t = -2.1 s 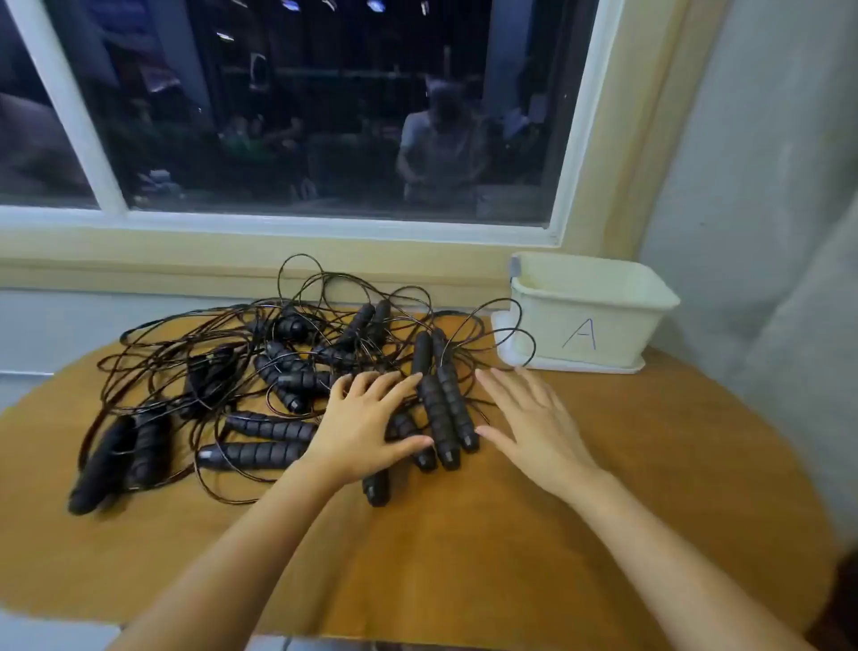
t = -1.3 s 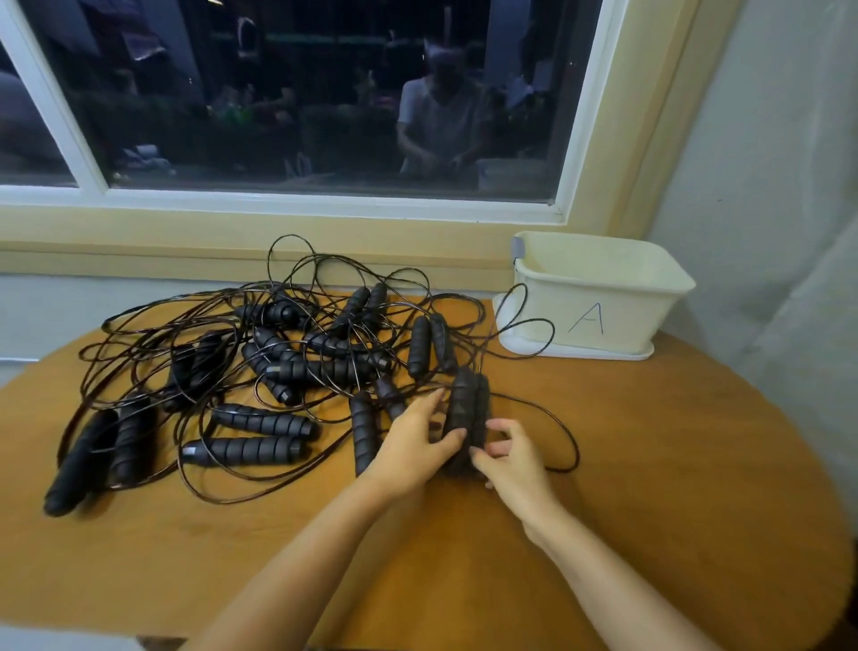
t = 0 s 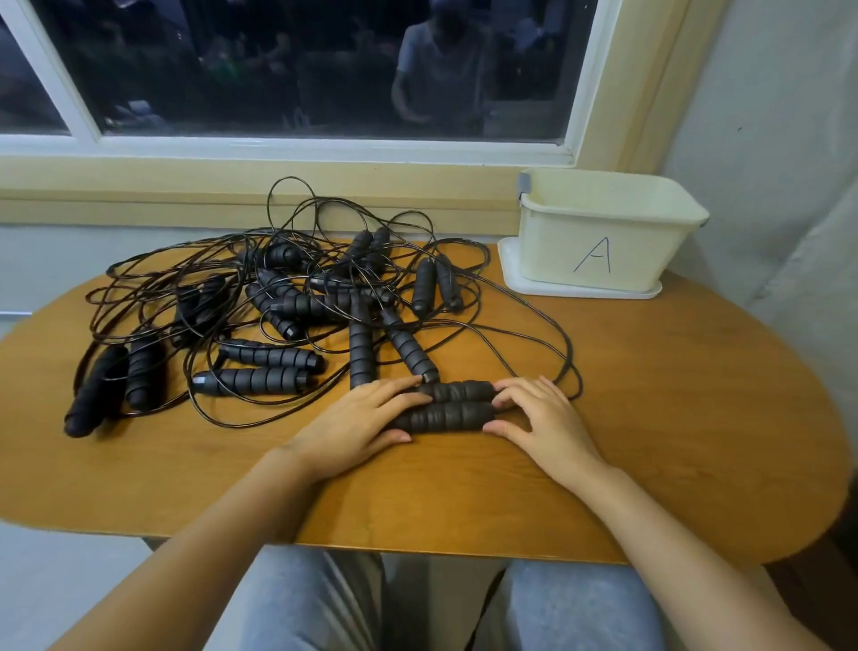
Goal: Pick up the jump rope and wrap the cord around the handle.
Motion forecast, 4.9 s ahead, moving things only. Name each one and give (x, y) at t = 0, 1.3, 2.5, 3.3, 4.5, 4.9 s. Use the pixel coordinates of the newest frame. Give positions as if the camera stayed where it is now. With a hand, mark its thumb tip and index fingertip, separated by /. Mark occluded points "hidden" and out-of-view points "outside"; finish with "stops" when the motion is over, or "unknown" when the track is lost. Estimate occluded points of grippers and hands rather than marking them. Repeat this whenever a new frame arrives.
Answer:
black jump rope with foam handles: (445, 407) (500, 384) (504, 388) (497, 386) (484, 414) (450, 345)
left hand: (417, 430)/(427, 388) (490, 402)/(494, 366) (504, 432)/(492, 373) (482, 408)/(485, 357) (466, 440)/(466, 387) (416, 403)/(410, 332)
right hand: (483, 421)/(490, 403) (597, 440)/(604, 426) (488, 486)/(491, 466) (571, 423)/(569, 435) (499, 332)/(512, 344) (453, 325)/(459, 344)

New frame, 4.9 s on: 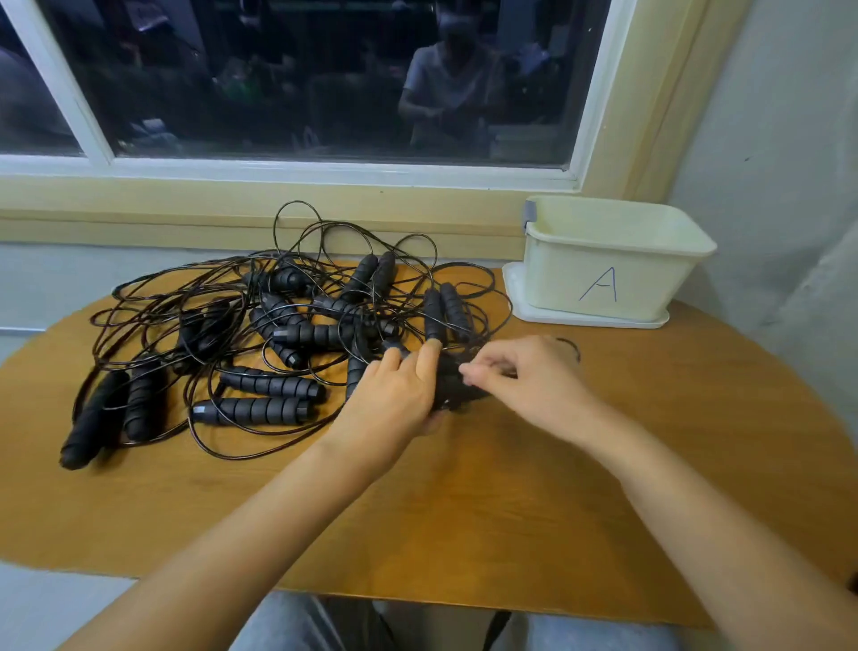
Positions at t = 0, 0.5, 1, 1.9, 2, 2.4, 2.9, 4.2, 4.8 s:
black jump rope with foam handles: (453, 381) (453, 358) (463, 364) (418, 344) (421, 348) (438, 372) (442, 387) (461, 368) (410, 311)
black jump rope with foam handles: (393, 349) (393, 349) (393, 349) (393, 349) (393, 349) (393, 349) (393, 349) (393, 349) (434, 419)
left hand: (418, 439)/(413, 365) (441, 383)/(430, 318) (479, 383)/(463, 335) (424, 361)/(406, 320) (426, 369)/(408, 323) (443, 398)/(431, 332) (444, 422)/(418, 358) (477, 393)/(435, 334) (432, 333)/(391, 282)
right hand: (457, 363)/(462, 384) (472, 408)/(458, 430) (468, 397)/(456, 423) (524, 413)/(538, 435) (529, 404)/(546, 427) (527, 370)/(537, 394) (456, 319)/(475, 340) (468, 438)/(466, 431) (559, 414)/(557, 407)

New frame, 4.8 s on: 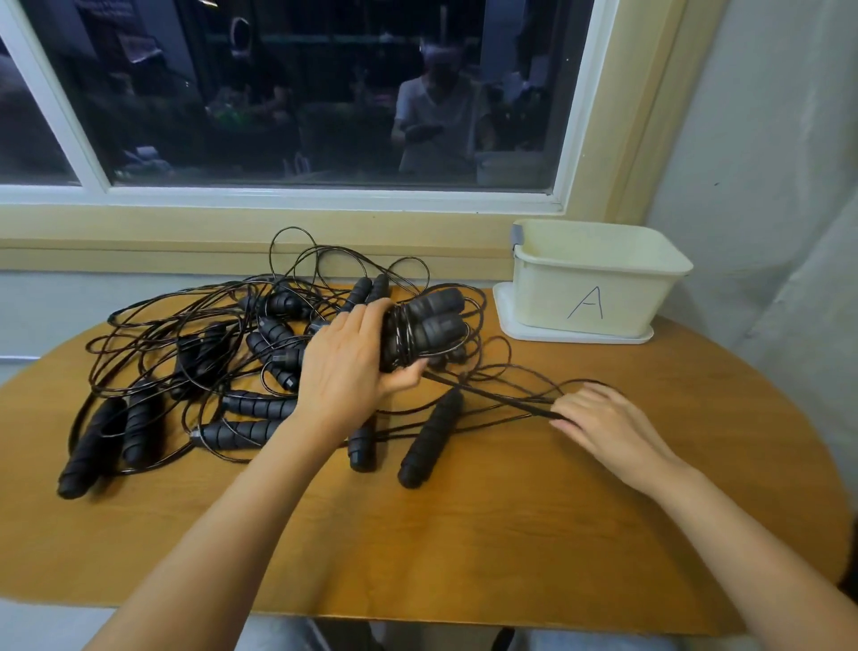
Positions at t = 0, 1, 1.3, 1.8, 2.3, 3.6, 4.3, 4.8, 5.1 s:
black jump rope with foam handles: (406, 333) (384, 345) (441, 398) (421, 357) (437, 345) (487, 344) (493, 353) (491, 355) (494, 368)
black jump rope with foam handles: (432, 438) (470, 480) (456, 475) stops
left hand: (428, 354)/(388, 306) (399, 370)/(368, 314) (449, 417)/(422, 356) (439, 389)/(388, 351) (459, 369)/(422, 319) (497, 392)/(491, 363) (482, 375)/(469, 343) (490, 395)/(492, 363) (495, 400)/(495, 371)
right hand: (552, 430)/(550, 423) (504, 394)/(518, 421) (476, 310)/(489, 335) (459, 355)/(465, 389) (449, 392)/(444, 401) (480, 362)/(489, 338) (493, 360)/(526, 301) (470, 412)/(515, 318) (475, 431)/(506, 342)

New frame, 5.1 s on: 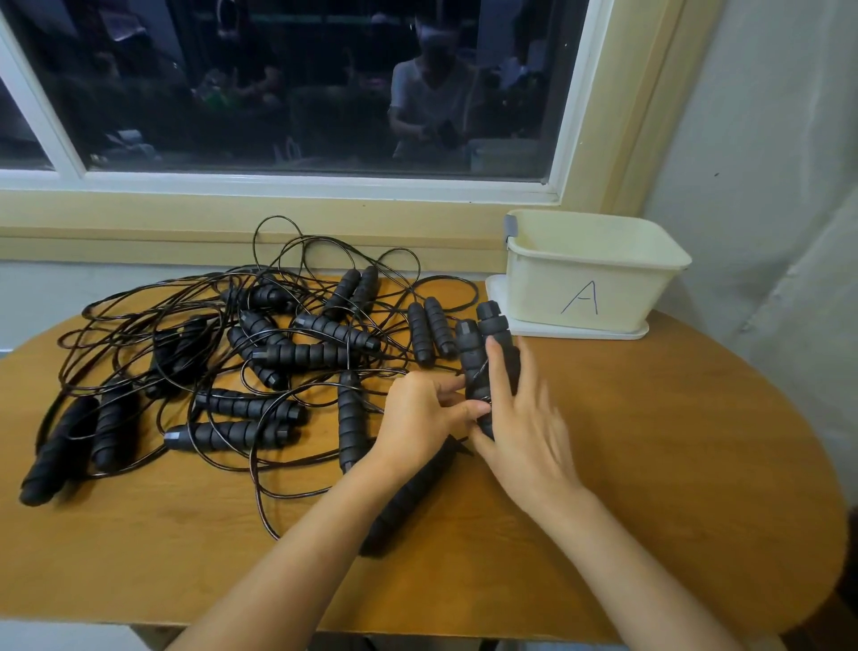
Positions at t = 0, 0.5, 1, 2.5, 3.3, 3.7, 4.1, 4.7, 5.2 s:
black jump rope with foam handles: (484, 368) (508, 371) (541, 380) (526, 341) (581, 346) (606, 384) (563, 389) (520, 352) (497, 363)
black jump rope with foam handles: (409, 497) (409, 497) (425, 499) (332, 448) stops
left hand: (484, 401)/(485, 371) (475, 394)/(470, 355) (426, 530)/(430, 465) (506, 382)/(490, 367) (406, 330)/(425, 260) (293, 338)/(296, 334) (456, 367)/(458, 344) (482, 353)/(486, 341) (485, 347)/(489, 338)
right hand: (464, 433)/(497, 340) (487, 402)/(524, 332) (523, 410)/(558, 347) (507, 372)/(546, 300) (562, 370)/(604, 309) (583, 406)/(627, 356) (544, 417)/(582, 354) (498, 377)/(544, 309) (478, 375)/(505, 327)

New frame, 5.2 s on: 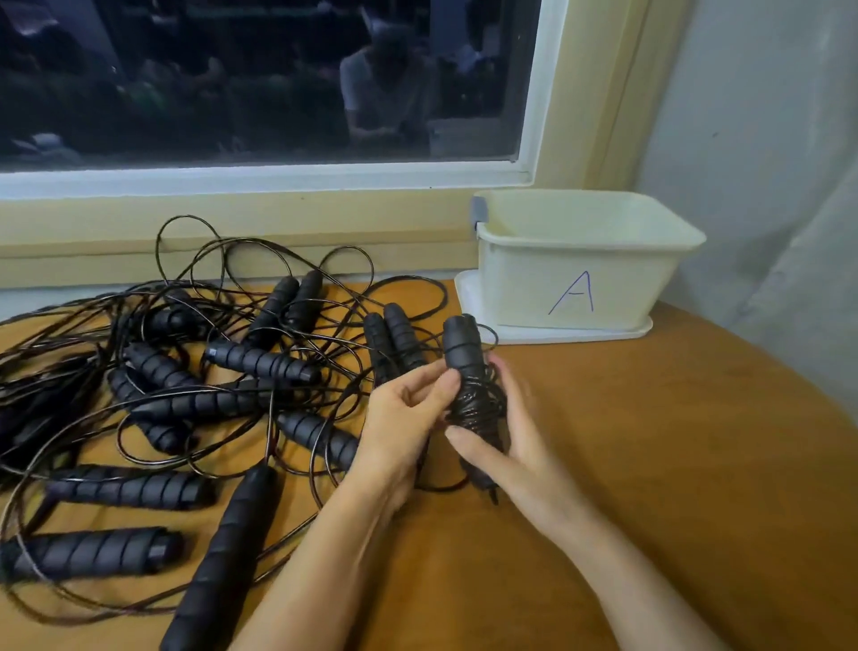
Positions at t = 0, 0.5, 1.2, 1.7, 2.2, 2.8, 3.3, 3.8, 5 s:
black jump rope with foam handles: (475, 400) (492, 399) (510, 439) (502, 425) (487, 397) (496, 392) (474, 394) (477, 405) (480, 399)
left hand: (457, 378)/(462, 362) (458, 398)/(451, 356) (486, 419)/(486, 366) (476, 411)/(461, 363) (477, 414)/(457, 357) (464, 400)/(465, 370) (451, 397)/(450, 356) (469, 411)/(442, 366) (451, 393)/(438, 349)
right hand: (449, 427)/(482, 347) (490, 411)/(501, 359) (517, 383)/(505, 364) (502, 382)/(543, 339) (454, 462)/(500, 366) (478, 423)/(516, 348) (472, 427)/(493, 359) (461, 430)/(495, 356) (503, 398)/(505, 358)

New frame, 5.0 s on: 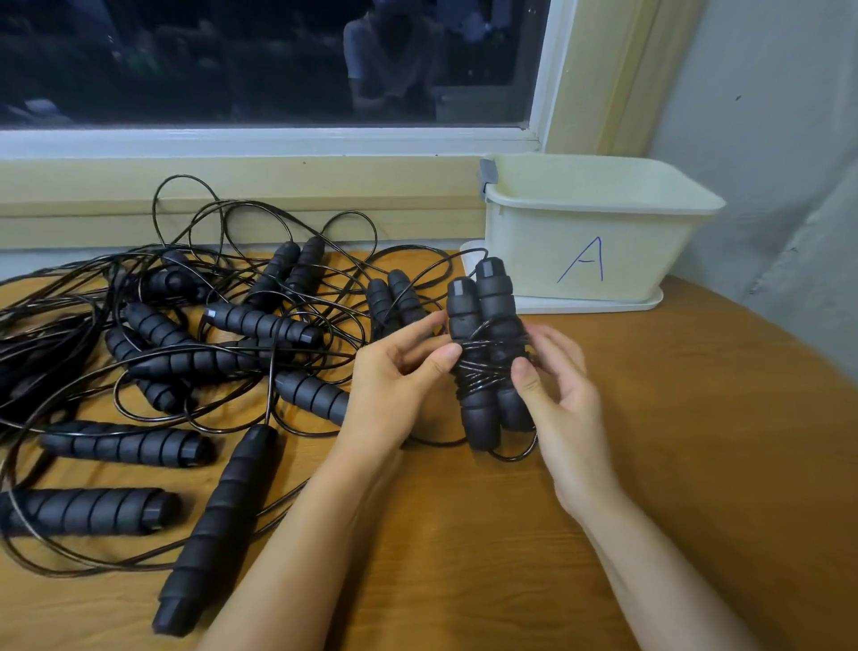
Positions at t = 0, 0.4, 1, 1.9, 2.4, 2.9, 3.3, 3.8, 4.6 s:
black jump rope with foam handles: (488, 357) (483, 360) (509, 356) (485, 367) (489, 358) (486, 361) (482, 360) (478, 363) (503, 358)
left hand: (458, 349)/(445, 305) (469, 354)/(444, 324) (478, 365)/(469, 314) (459, 346)/(463, 311) (469, 358)/(453, 315) (449, 353)/(439, 305) (452, 350)/(450, 330) (467, 344)/(443, 325) (491, 361)/(478, 331)
right hand: (512, 355)/(514, 317) (483, 377)/(504, 317) (469, 395)/(526, 312) (464, 403)/(495, 315) (468, 393)/(499, 319) (484, 385)/(507, 326) (494, 376)/(506, 319) (467, 389)/(499, 311) (457, 401)/(519, 316)

